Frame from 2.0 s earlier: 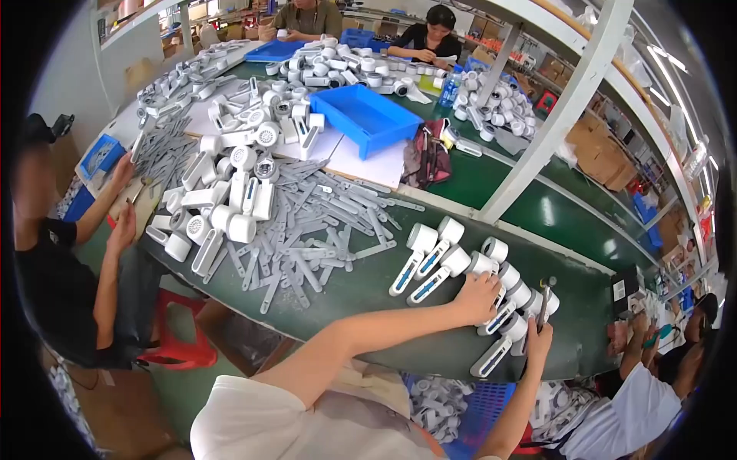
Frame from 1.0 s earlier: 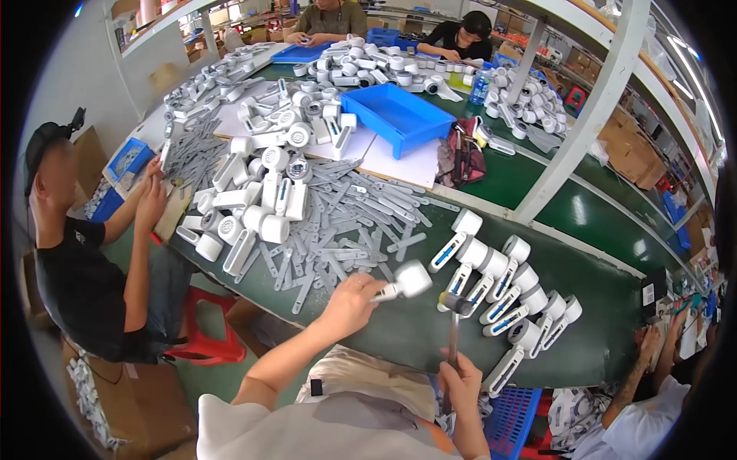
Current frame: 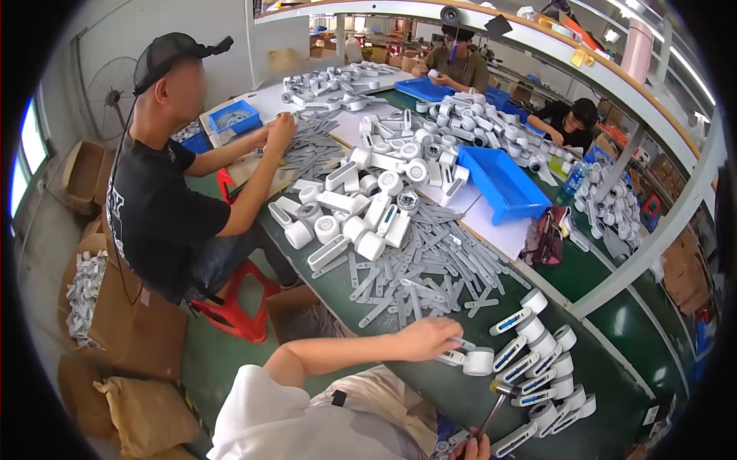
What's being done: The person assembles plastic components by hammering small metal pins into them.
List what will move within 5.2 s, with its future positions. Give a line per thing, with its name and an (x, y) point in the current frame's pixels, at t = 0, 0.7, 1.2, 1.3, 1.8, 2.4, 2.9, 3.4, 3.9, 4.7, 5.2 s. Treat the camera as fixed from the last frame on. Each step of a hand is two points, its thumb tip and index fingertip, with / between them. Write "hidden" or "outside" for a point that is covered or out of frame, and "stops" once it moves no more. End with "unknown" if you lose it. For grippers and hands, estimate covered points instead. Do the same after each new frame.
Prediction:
small mallet with yellow tip: (493, 411) (465, 418) (466, 402) (467, 393) (464, 379) (469, 376) (449, 378) (433, 369) (449, 374) (425, 373) (475, 381)
gray plastic strip: (461, 343) (449, 350) (444, 349) (445, 348) (435, 348) (436, 349) (434, 349) (448, 351) (450, 353) (442, 349) (446, 348)
left hand: (456, 344)/(458, 335) (445, 352)/(455, 347) (440, 354)/(451, 347) (441, 353)/(454, 345) (441, 352)/(444, 348) (441, 355)/(443, 347) (426, 358)/(431, 344) (429, 353)/(435, 329) (435, 357)/(438, 330) (427, 356)/(430, 331) (429, 355)/(440, 333)
right hand: (457, 446)/(474, 431) (442, 447)/(448, 437) (439, 439)/(457, 424) (442, 430)/(464, 413) (455, 421)/(472, 403) (460, 416)/(478, 397) (445, 419)/(460, 401) (436, 410)/(447, 391) (446, 409)/(457, 392) (429, 413)/(442, 395) (465, 418)/(482, 402)

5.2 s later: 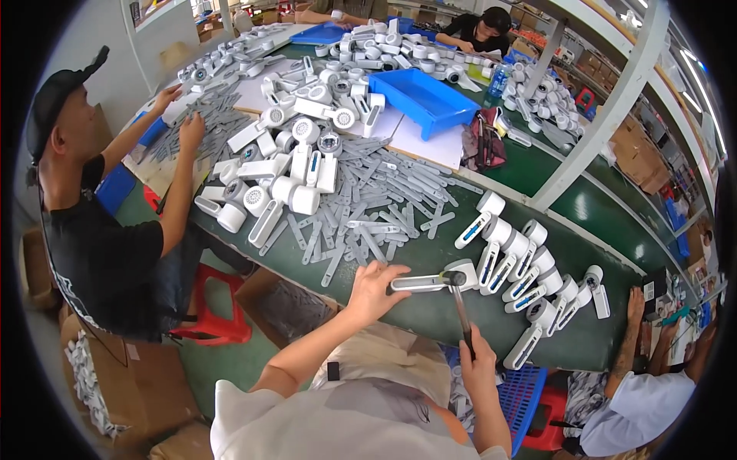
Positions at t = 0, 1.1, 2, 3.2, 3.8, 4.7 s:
small mallet with yellow tip: (461, 306) (462, 298) (457, 300) (478, 303) (478, 291) (461, 317)
white plastic fan housing: (440, 279) (273, 119) hidden hidden hidden hidden
white plastic fan housing: (481, 219) (481, 219) (481, 219) (454, 229) (439, 270) (439, 290)
gray plastic strip: hidden hidden hidden hidden (400, 277) (413, 288)
left hand: (405, 295)/(406, 270) (269, 125)/(269, 111) (379, 210)/(377, 206) (429, 248)/(426, 233) (398, 286)/(399, 269) (414, 294)/(423, 283)
right hand: (466, 346)/(476, 324) (457, 336)/(461, 320) (450, 339)/(458, 324) (463, 342)/(469, 324) (470, 329)/(474, 309) (455, 358)/(463, 337)

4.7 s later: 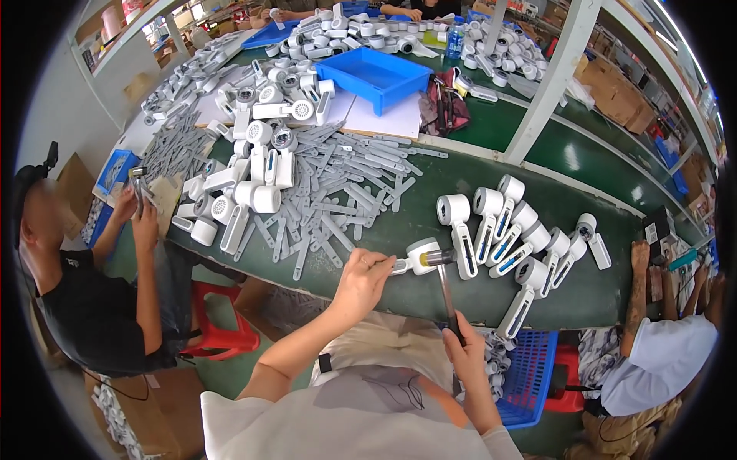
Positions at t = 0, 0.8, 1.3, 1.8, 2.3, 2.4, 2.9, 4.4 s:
small mallet with yellow tip: (446, 287) (435, 279) (409, 287) (406, 284) (377, 294) (382, 291) (397, 289) (437, 266)
white plastic fan housing: (409, 262) (409, 262) (406, 261) (407, 258) (409, 260) (411, 260) (412, 259) (205, 142)
left hand: (388, 270)/(394, 258) (388, 268)/(388, 263) (376, 278)/(371, 262) (378, 276)/(371, 252) (376, 278)/(359, 246) (375, 278)/(360, 246) (375, 278)/(360, 247) (218, 153)/(216, 135)
right hand: (446, 331)/(451, 308) (447, 321)/(451, 296) (431, 329)/(432, 302) (430, 324)/(430, 299) (410, 329)/(407, 304) (412, 327)/(410, 302) (423, 327)/(423, 302) (439, 310)/(445, 290)

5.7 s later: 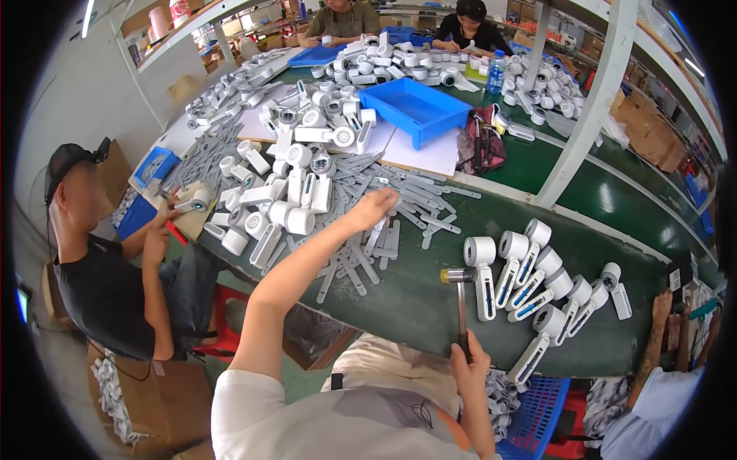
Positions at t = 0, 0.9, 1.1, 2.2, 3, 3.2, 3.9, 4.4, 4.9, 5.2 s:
bunch of gray plastic strips: (386, 207) (365, 235) (372, 229) (396, 236) (378, 230) (381, 232) (391, 228) (377, 192) (364, 242) (372, 234)
left hand: (395, 200)/(397, 201) (364, 246)/(370, 233) (373, 238)/(373, 226) (413, 245)/(396, 228) (399, 233)/(375, 218) (399, 242)/(381, 221) (404, 238)/(396, 227) (382, 180)/(386, 184) (375, 251)/(358, 236) (385, 232)/(372, 228)

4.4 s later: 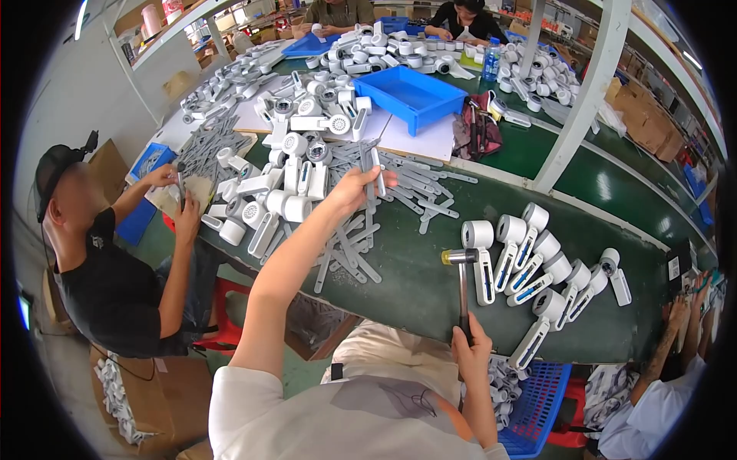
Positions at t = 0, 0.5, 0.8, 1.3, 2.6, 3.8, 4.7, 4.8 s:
small mallet with yellow tip: (463, 284) (463, 284) (463, 285) (464, 285) (471, 288) (499, 299) (490, 298) (488, 298)
white plastic fan housing: (481, 256) (481, 256) (481, 256) (481, 256) (481, 256) (481, 256) (430, 267) (431, 268)
bunch of gray plastic strips: (373, 178) (361, 229) (368, 221) (358, 236) hidden hidden hidden hidden
left hand: (378, 166)/(382, 170) (372, 237)/(355, 223) (382, 218)/(369, 214) (349, 251)/(360, 231) (247, 142)/(234, 110) (365, 278)/(377, 264) (407, 276)/(408, 254) (402, 270)/(403, 250)
right hand: (454, 330)/(460, 310) (455, 329)/(462, 308) (455, 330)/(461, 310) (455, 330)/(460, 311) (462, 329)/(466, 310) (482, 338)/(491, 318) (474, 340)/(483, 320) (472, 339)/(480, 320)

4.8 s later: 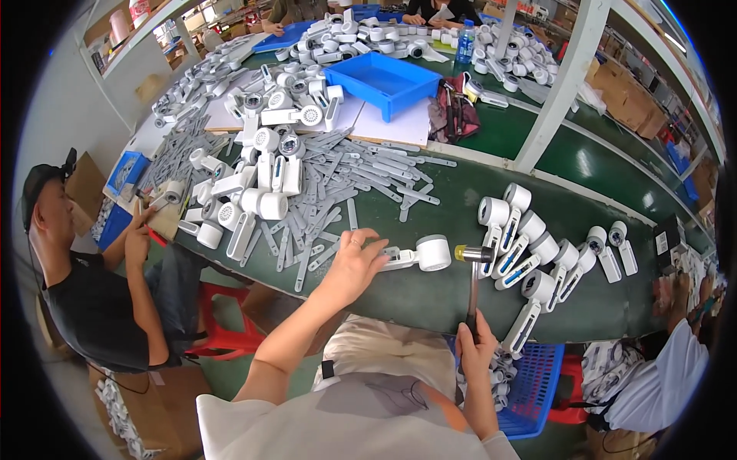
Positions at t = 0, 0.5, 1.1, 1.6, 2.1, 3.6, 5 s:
small mallet with yellow tip: (474, 283) (475, 285) (437, 281) (431, 277) (438, 283) (415, 287) (456, 280)
white plastic fan housing: (415, 256) (413, 256) (416, 261) (417, 261) (417, 262) (421, 257) (238, 164)
left hand: (385, 261)/(383, 241) (393, 262)/(401, 246) (393, 263)/(398, 249) (394, 264)/(393, 258) (385, 278)/(381, 262) (385, 275)/(380, 259) (229, 185)/(229, 167)
right hand: (461, 326)/(469, 305) (460, 330)/(469, 310) (444, 324)/(453, 301) (447, 320)/(453, 294) (439, 322)/(448, 295) (426, 328)/(430, 304) (457, 321)/(461, 301)

